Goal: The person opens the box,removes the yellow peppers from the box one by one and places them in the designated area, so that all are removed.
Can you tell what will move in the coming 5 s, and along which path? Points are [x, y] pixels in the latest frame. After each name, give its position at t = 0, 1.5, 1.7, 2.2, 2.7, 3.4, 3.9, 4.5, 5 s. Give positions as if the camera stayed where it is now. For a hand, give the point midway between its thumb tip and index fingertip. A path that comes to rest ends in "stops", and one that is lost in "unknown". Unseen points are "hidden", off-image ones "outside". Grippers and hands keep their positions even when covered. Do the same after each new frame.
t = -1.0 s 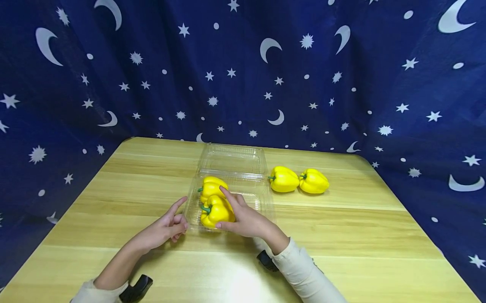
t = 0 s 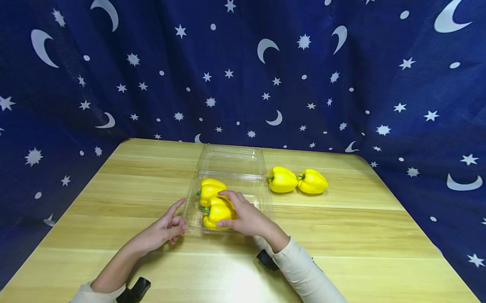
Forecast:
yellow bell pepper: [219, 215] [248, 198] [254, 198] [268, 194] [276, 192] [288, 193] [295, 201] [291, 204] [290, 204]
right hand: [221, 211] [252, 202] [258, 200] [273, 196] [281, 194] [294, 195] [300, 203] [296, 205] [294, 206]

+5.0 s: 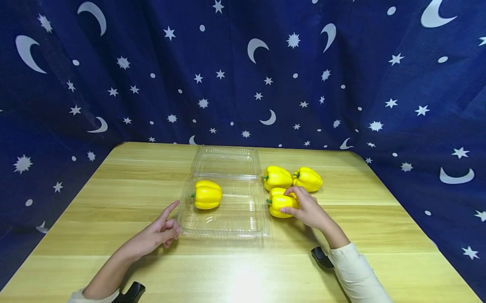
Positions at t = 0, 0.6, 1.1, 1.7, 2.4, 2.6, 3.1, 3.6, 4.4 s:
right hand: [289, 204] [290, 203] [292, 203] [292, 203] [293, 199] [292, 191] [265, 160] [232, 161] [213, 192]

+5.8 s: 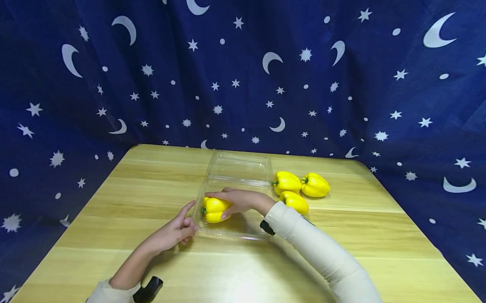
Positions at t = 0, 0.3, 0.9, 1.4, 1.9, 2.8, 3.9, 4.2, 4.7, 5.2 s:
yellow bell pepper: [216, 210] [211, 207] [228, 197] [269, 188] [301, 189] [321, 193] [324, 199] [323, 201] stops
right hand: [218, 209] [213, 207] [228, 198] [270, 189] [305, 190] [328, 194] [330, 200] [330, 201] [329, 203] [327, 205]

